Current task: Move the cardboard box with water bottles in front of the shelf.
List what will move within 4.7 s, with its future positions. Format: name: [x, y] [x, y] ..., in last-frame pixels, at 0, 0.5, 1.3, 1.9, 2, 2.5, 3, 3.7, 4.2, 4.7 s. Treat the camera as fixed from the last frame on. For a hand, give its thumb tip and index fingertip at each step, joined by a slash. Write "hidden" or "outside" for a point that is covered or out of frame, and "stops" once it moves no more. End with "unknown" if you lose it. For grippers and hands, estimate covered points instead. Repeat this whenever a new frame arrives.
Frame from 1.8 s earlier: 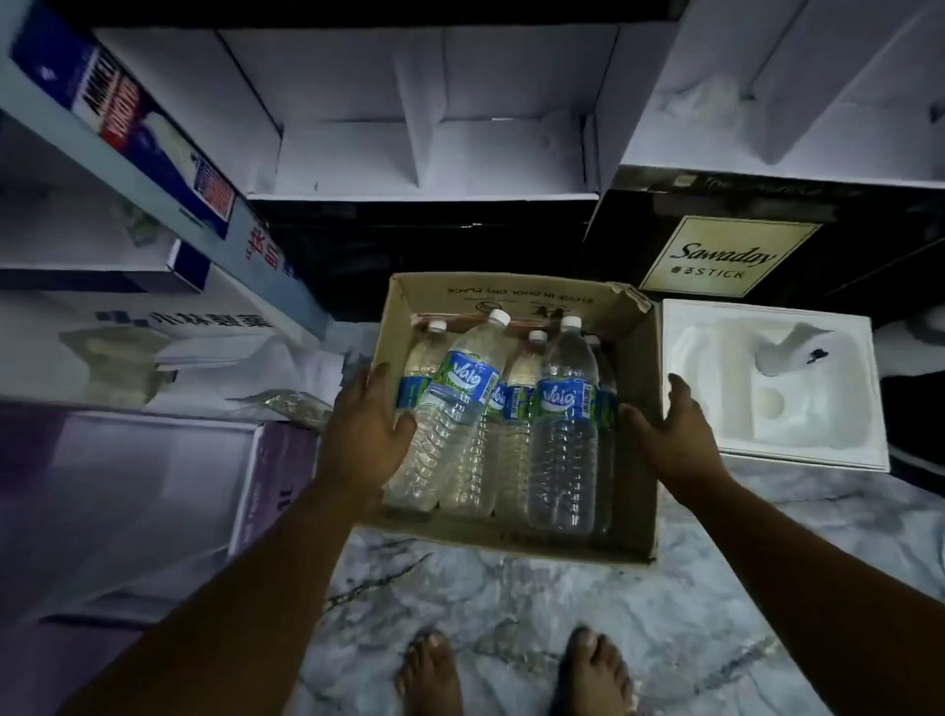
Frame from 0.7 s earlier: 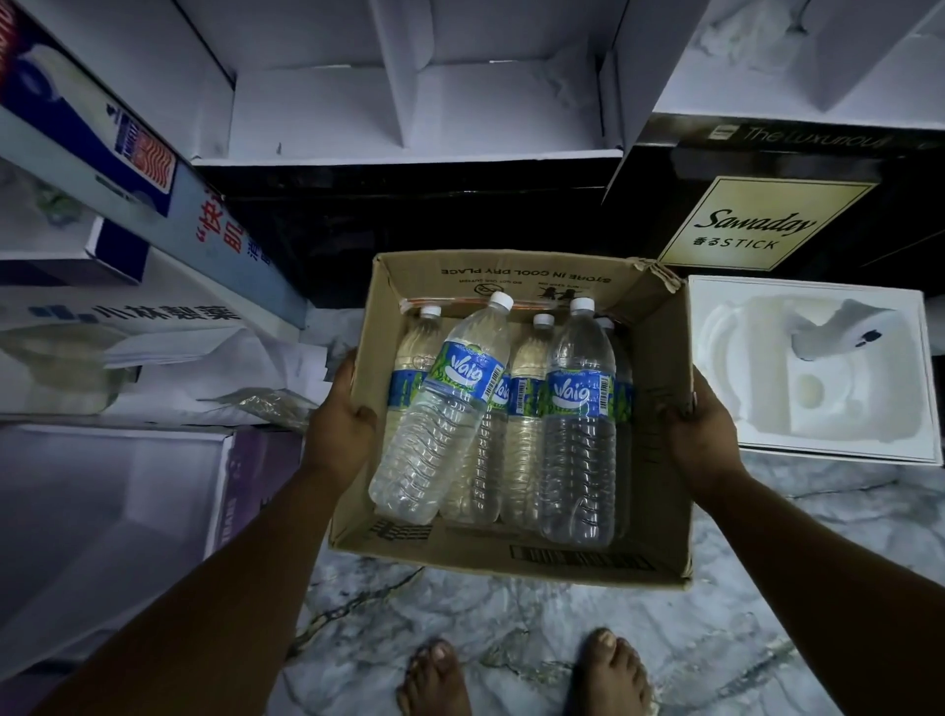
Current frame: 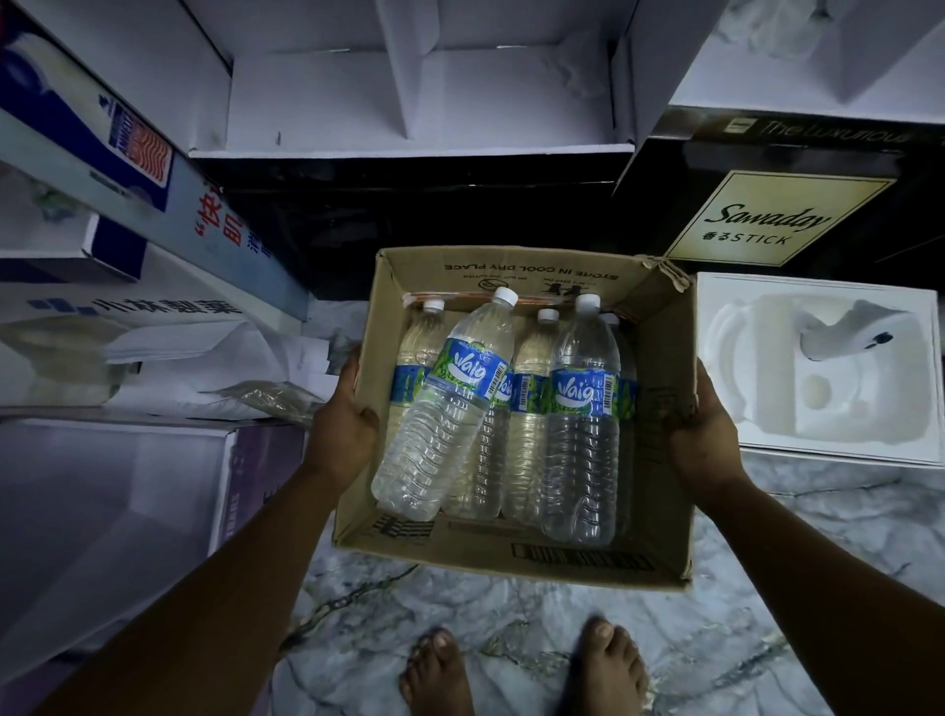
open cardboard box: [521, 415] [522, 419] [535, 487] outside outside outside hidden hidden outside outside
clear water bottle with blue-green label: [446, 404] [448, 411] [464, 505] outside outside hidden hidden hidden outside outside
clear water bottle with blue-green label: [582, 421] [581, 424] [609, 480] outside outside hidden hidden hidden outside outside
left hand: [364, 412]/[354, 347] [353, 416]/[351, 359] [308, 539]/[312, 470] outside outside unknown
right hand: [670, 421]/[689, 353] [681, 424]/[690, 357] [737, 462]/[727, 374] outside outside unknown

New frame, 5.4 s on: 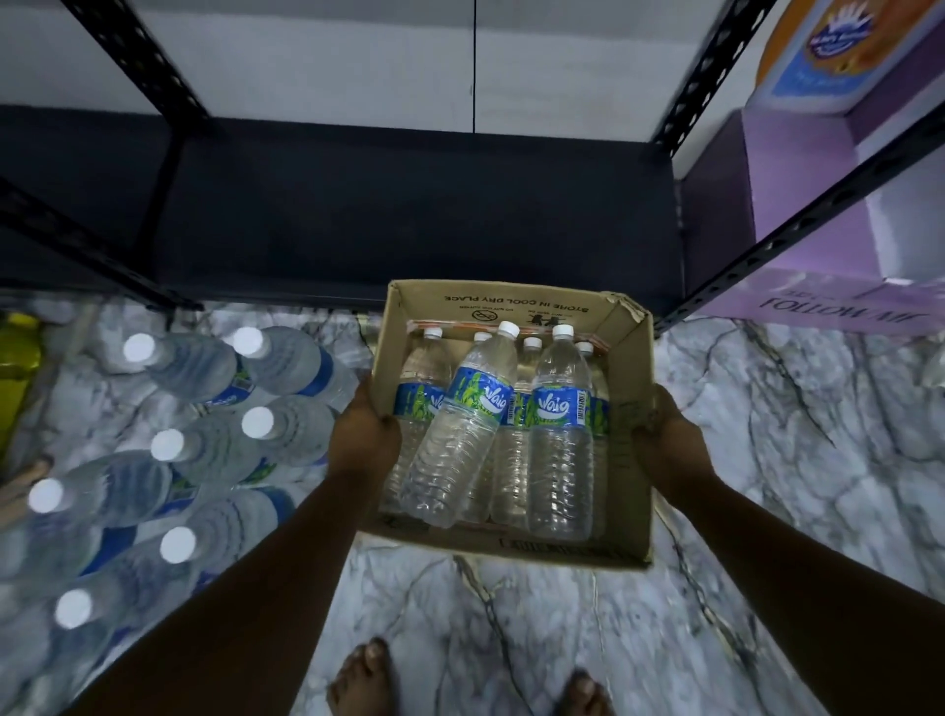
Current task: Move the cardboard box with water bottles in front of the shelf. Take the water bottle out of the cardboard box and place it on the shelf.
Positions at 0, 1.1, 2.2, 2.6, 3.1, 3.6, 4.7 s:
clear water bottle with blue-green label: [462, 425] [464, 431] [476, 427] [475, 423] [465, 423] [450, 419] [446, 414]
left hand: [381, 416]/[377, 386] [451, 445]/[440, 407] [503, 440]/[463, 374] [498, 438]/[459, 370] [489, 432]/[444, 373] [478, 409]/[428, 370] [451, 383]/[407, 331]
right hand: [639, 426]/[639, 402] [554, 448]/[578, 406] [527, 426]/[579, 375] [534, 426]/[589, 373] [534, 430]/[590, 374] [532, 394]/[588, 376] [562, 386]/[584, 357]

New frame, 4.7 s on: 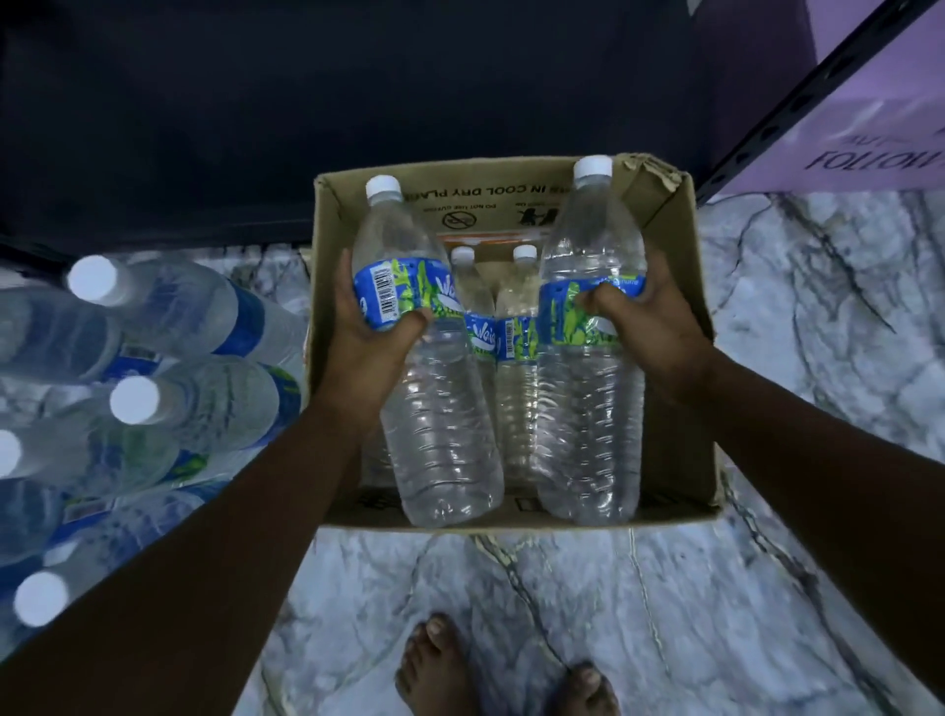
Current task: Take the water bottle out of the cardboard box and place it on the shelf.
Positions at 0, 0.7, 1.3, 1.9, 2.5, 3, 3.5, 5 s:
clear water bottle with blue-green label: [424, 354] [328, 358] hidden hidden hidden hidden hidden hidden
clear water bottle with blue-green label: [591, 343] [851, 374] hidden hidden hidden hidden hidden hidden
left hand: [424, 311]/[351, 246] [325, 263]/outside unknown
right hand: [579, 294]/[603, 251] [902, 192]/[872, 20] unknown

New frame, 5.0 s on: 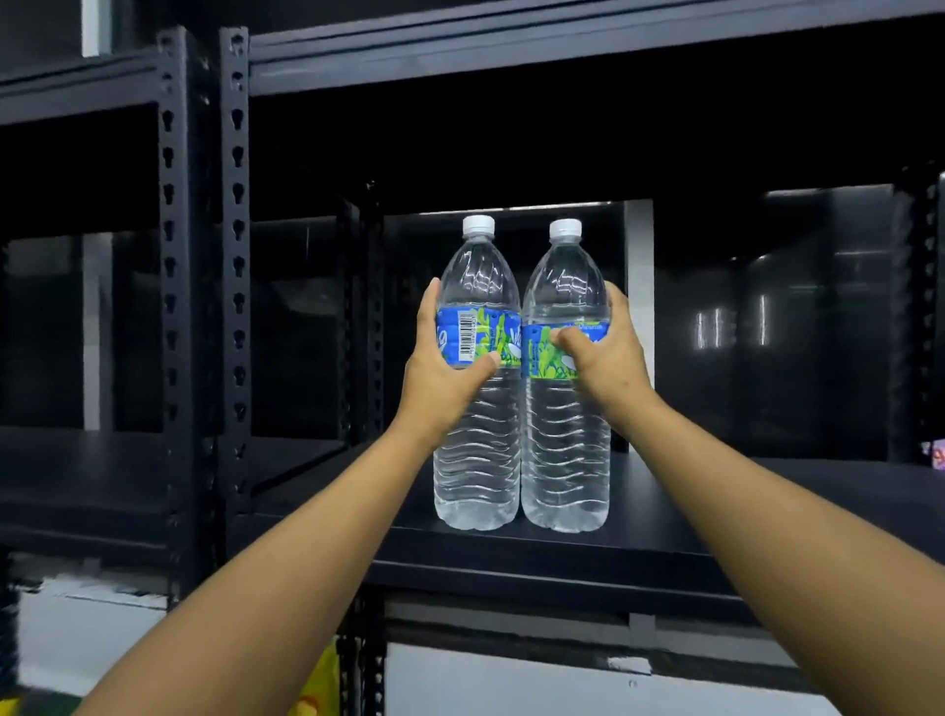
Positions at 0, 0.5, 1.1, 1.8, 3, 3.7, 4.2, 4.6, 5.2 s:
clear water bottle with blue-green label: [565, 378] [556, 374] [556, 372] [555, 370] [540, 366] stops
left hand: [493, 357]/[439, 280] [489, 360]/[438, 295] [505, 409]/[436, 343] [500, 469]/[434, 381] [503, 443]/[451, 370] [497, 436]/[452, 368] [499, 434]/[453, 369] [506, 427]/[454, 368] [492, 414]/[467, 387]
right hand: [557, 336]/[581, 286] [546, 339]/[566, 298] [538, 379]/[575, 344] [532, 463]/[573, 392] [525, 435]/[553, 386] [522, 425]/[547, 380] [519, 426]/[547, 382] [520, 421]/[553, 384] [527, 411]/[552, 381]

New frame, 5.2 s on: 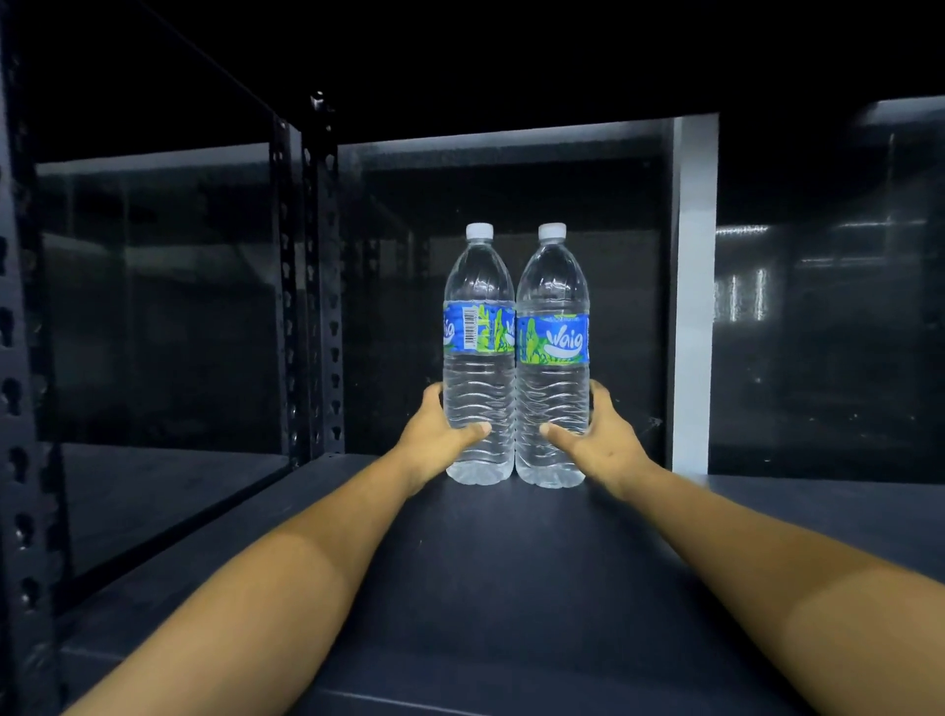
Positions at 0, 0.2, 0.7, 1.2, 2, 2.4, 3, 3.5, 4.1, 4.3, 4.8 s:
left hand: [490, 426]/[455, 387] [496, 422]/[456, 380] [501, 412]/[457, 375] [491, 410]/[456, 376] [491, 421]/[453, 377] [488, 421]/[453, 377] [492, 432]/[452, 374] [489, 450]/[456, 383] stops
right hand: [541, 424]/[574, 378] [540, 425]/[574, 380] [541, 424]/[575, 370] [541, 419]/[574, 376] [539, 422]/[575, 372] [541, 427]/[573, 370] [537, 432]/[576, 366] [539, 454]/[572, 365] stops

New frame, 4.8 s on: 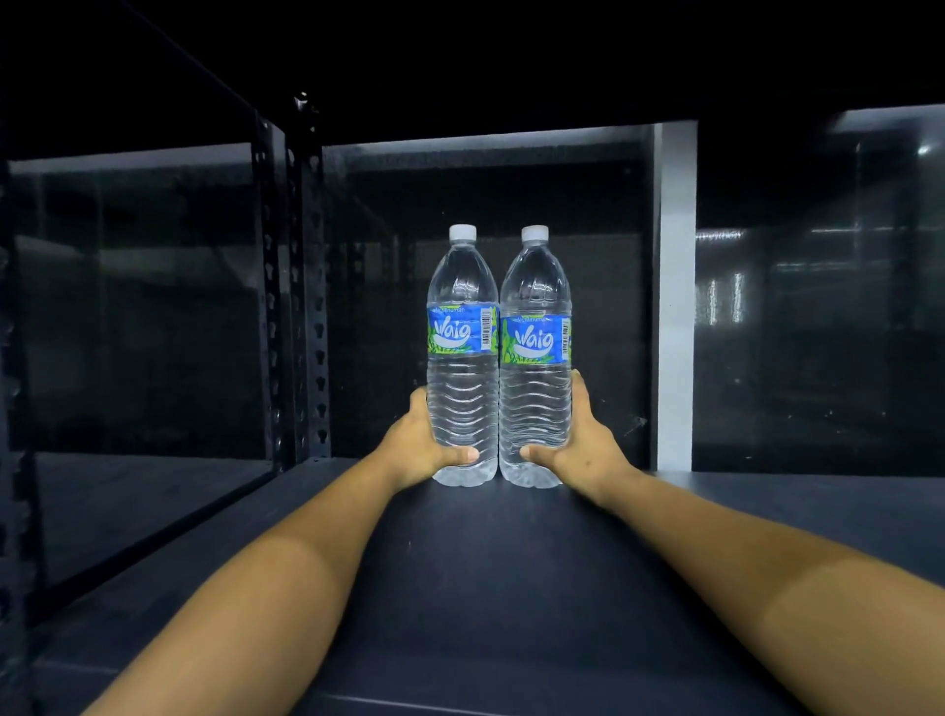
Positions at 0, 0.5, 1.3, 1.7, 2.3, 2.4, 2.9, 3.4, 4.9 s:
left hand: [477, 455]/[440, 391] [469, 458]/[433, 392] [506, 524]/[469, 471] [589, 569]/[525, 490] outside unknown
right hand: [522, 450]/[564, 363] [527, 453]/[575, 370] [571, 521]/[585, 473] [682, 584]/[685, 513] outside unknown

